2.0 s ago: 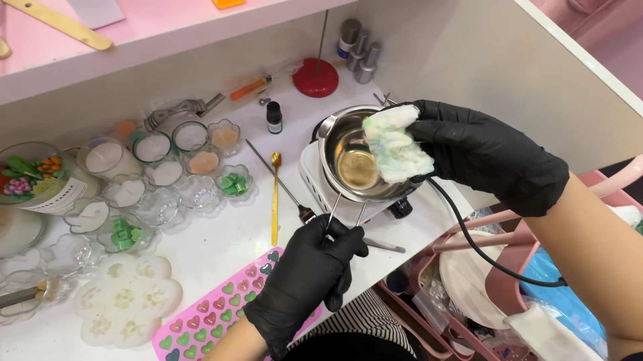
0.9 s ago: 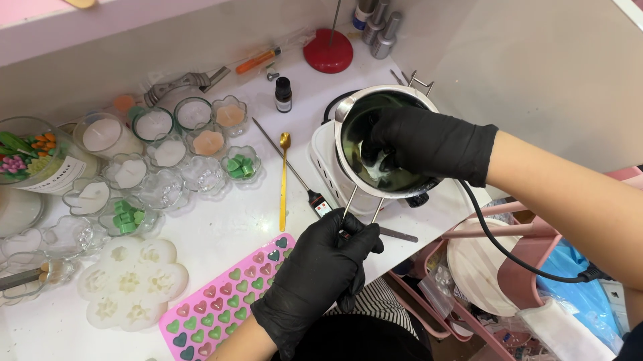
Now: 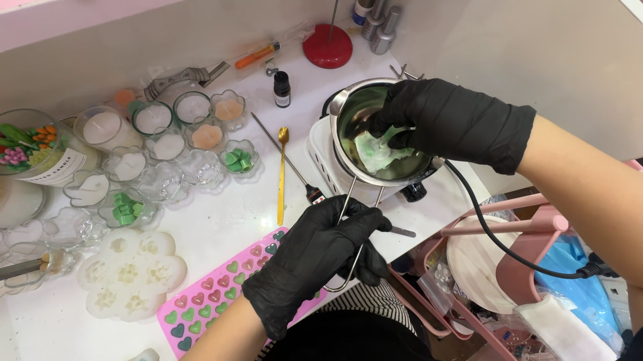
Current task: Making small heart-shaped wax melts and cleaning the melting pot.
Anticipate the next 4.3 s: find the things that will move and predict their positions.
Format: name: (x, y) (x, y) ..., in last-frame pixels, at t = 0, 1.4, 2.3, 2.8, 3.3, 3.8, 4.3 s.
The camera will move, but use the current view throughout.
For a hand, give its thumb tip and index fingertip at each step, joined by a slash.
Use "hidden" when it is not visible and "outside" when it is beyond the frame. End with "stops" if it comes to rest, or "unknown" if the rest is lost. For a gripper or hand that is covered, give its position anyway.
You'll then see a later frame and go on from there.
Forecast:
stainless steel melting pot: (382, 132) (387, 137) (386, 124) (391, 135) (390, 139) (388, 140) (395, 141)
crumpled green-stained tissue: (380, 151) (386, 143) (367, 184) (412, 192) (367, 152) (363, 160) (386, 163)
left hand: (374, 215)/(383, 231) (382, 220)/(388, 231) (384, 215)/(392, 227) (385, 218)/(397, 229) (386, 221)/(393, 230) (385, 222)/(390, 233) (384, 224)/(388, 234)
right hand: (399, 141)/(371, 126) (389, 149)/(391, 141) (366, 186)/(368, 166) (422, 186)/(409, 180) (371, 139)/(352, 140) (367, 144)/(358, 144) (388, 151)/(377, 152)

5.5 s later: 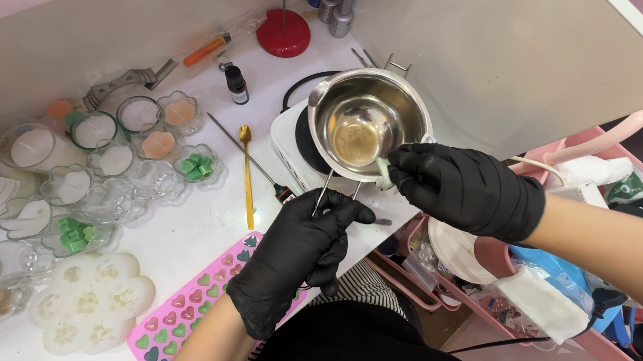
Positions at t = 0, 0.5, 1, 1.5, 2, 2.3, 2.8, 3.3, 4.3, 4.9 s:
stainless steel melting pot: (369, 124) (357, 119) (375, 127) (357, 121) (353, 120) (354, 120) (355, 122) (353, 126) (353, 130) (374, 142)
crumpled green-stained tissue: (384, 173) (415, 235) (429, 114) (350, 150) (349, 156) (352, 155) (341, 159) (360, 163) (393, 157) (415, 133)
left hand: (353, 207)/(366, 222) (349, 212)/(360, 224) (355, 231)/(345, 217) (354, 214)/(362, 225) (345, 206)/(360, 220) (343, 204)/(363, 216) (339, 198)/(352, 225) (340, 200)/(356, 225) (330, 205)/(347, 229) (347, 233)/(350, 236)
right hand: (409, 187)/(397, 162) (460, 240)/(436, 214) (451, 111)/(449, 91) (360, 139)/(343, 128) (359, 139)/(346, 140) (353, 137)/(336, 136) (345, 150)/(320, 131) (353, 152)/(343, 141) (427, 169)/(399, 160) (444, 141)/(441, 112)

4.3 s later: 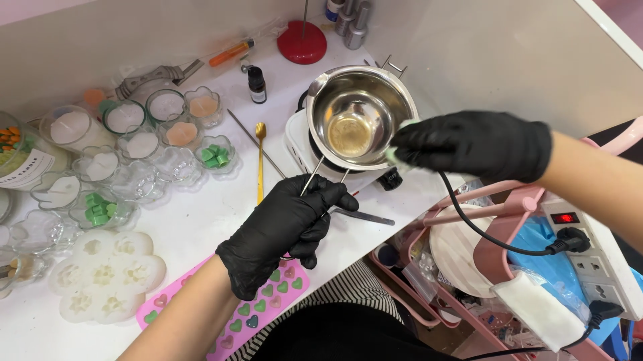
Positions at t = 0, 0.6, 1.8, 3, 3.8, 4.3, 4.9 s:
stainless steel melting pot: (362, 118) (381, 133) (360, 111) (385, 103) (333, 81) (376, 101) (399, 93)
crumpled green-stained tissue: (398, 148) (419, 124) (357, 136) (417, 141) (545, 47) (437, 107) (392, 142)
left hand: (338, 187)/(352, 212) (352, 218)/(354, 222) (347, 185)/(360, 193) (348, 179)/(374, 199) (336, 190)/(351, 199) (345, 223)/(371, 190) (357, 207)/(354, 183)
right hand: (430, 161)/(403, 151) (446, 133)/(442, 105) (350, 119)/(345, 126) (450, 134)/(418, 115) (550, 51)/(532, 41) (448, 120)/(459, 105) (403, 115)/(390, 98)

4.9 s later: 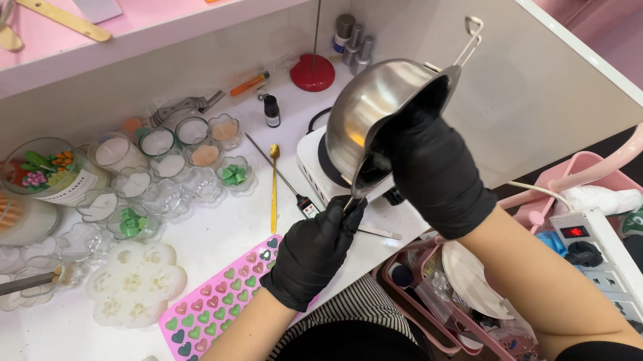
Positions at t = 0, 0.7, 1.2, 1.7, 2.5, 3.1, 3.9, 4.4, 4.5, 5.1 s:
stainless steel melting pot: (387, 118) (379, 116) (333, 106) (361, 104) (374, 101) (386, 98) (334, 125) (359, 143) (362, 143) (363, 140)
crumpled green-stained tissue: (380, 160) (440, 137) (502, 112) (326, 139) (402, 117) (399, 150) (477, 86) (340, 153) (340, 153) (342, 146)
left hand: (353, 222)/(350, 199) (346, 210)/(345, 173) (322, 207)/(329, 201) (339, 205)/(336, 213) (363, 208)/(358, 197) (359, 203)/(355, 214) (326, 219)/(322, 254) (336, 199)/(327, 237) (337, 198)/(330, 235) (340, 192)/(335, 227)
right hand: (388, 137)/(375, 123) (376, 163)/(385, 160) (508, 133)/(506, 112) (353, 143)/(331, 134) (372, 164)/(368, 151) (413, 155)/(414, 128) (491, 109)/(507, 84) (376, 109)/(360, 91) (385, 108)/(365, 89) (356, 171)/(346, 151)

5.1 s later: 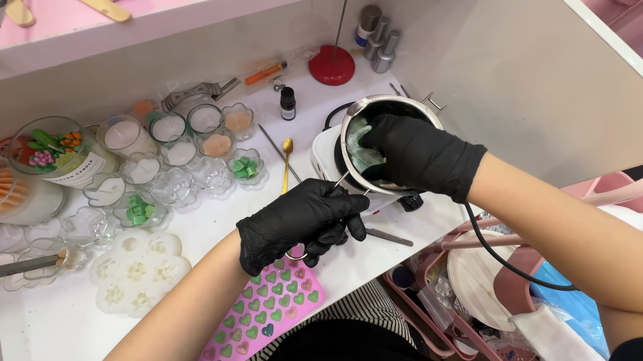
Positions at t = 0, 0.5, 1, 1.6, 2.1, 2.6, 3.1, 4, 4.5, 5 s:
stainless steel melting pot: (392, 144) (392, 145) (393, 144) (388, 143) (387, 139) (389, 141) (382, 151) (375, 156) (381, 149) (383, 150)
crumpled green-stained tissue: (363, 146) (390, 159) (378, 148) (367, 141) (378, 146) (379, 91) (344, 117) (336, 116) (340, 152) (342, 150)
left hand: (363, 200)/(355, 236) (365, 198)/(361, 233) (365, 198)/(363, 234) (363, 198)/(368, 227) (363, 193)/(363, 225) (362, 194)/(360, 229) (364, 194)/(356, 231) (360, 199)/(344, 236) (359, 197)/(342, 234) (358, 194)/(338, 233)
right hand: (376, 173)/(367, 151) (391, 152)/(390, 142) (394, 133)/(372, 130) (371, 136)/(364, 140) (380, 152)/(372, 147) (383, 112)/(372, 94) (358, 125)/(342, 105) (356, 129)/(340, 113) (360, 160)/(349, 152) (359, 147)/(345, 135)

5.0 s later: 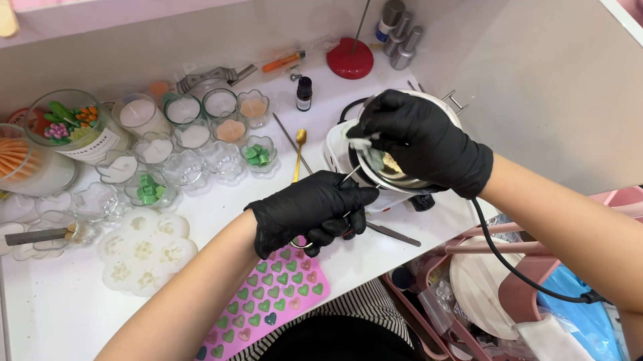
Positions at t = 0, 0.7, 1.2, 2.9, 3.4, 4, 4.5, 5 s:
stainless steel melting pot: (404, 146) (397, 124) (366, 163) (136, 310) (197, 294) (302, 283) (311, 289) (309, 292)
crumpled green-stained tissue: (362, 143) (518, 49) (348, 193) hidden (46, 351) stops
long gold spoon: (297, 160) (297, 160) (297, 160) (313, 168) (326, 189) (347, 223) (334, 268) (347, 266)
left hand: (375, 189)/(353, 227) (358, 213)/(345, 237) (334, 272)/(324, 273) outside outside outside outside outside
right hand: (377, 142)/(364, 129) (488, 97)/(462, 96) (367, 194)/(347, 183) (310, 192)/(294, 187) (311, 173)/(280, 167) (362, 249)/(362, 223) (377, 260)/(365, 220) (384, 282)/(360, 250)

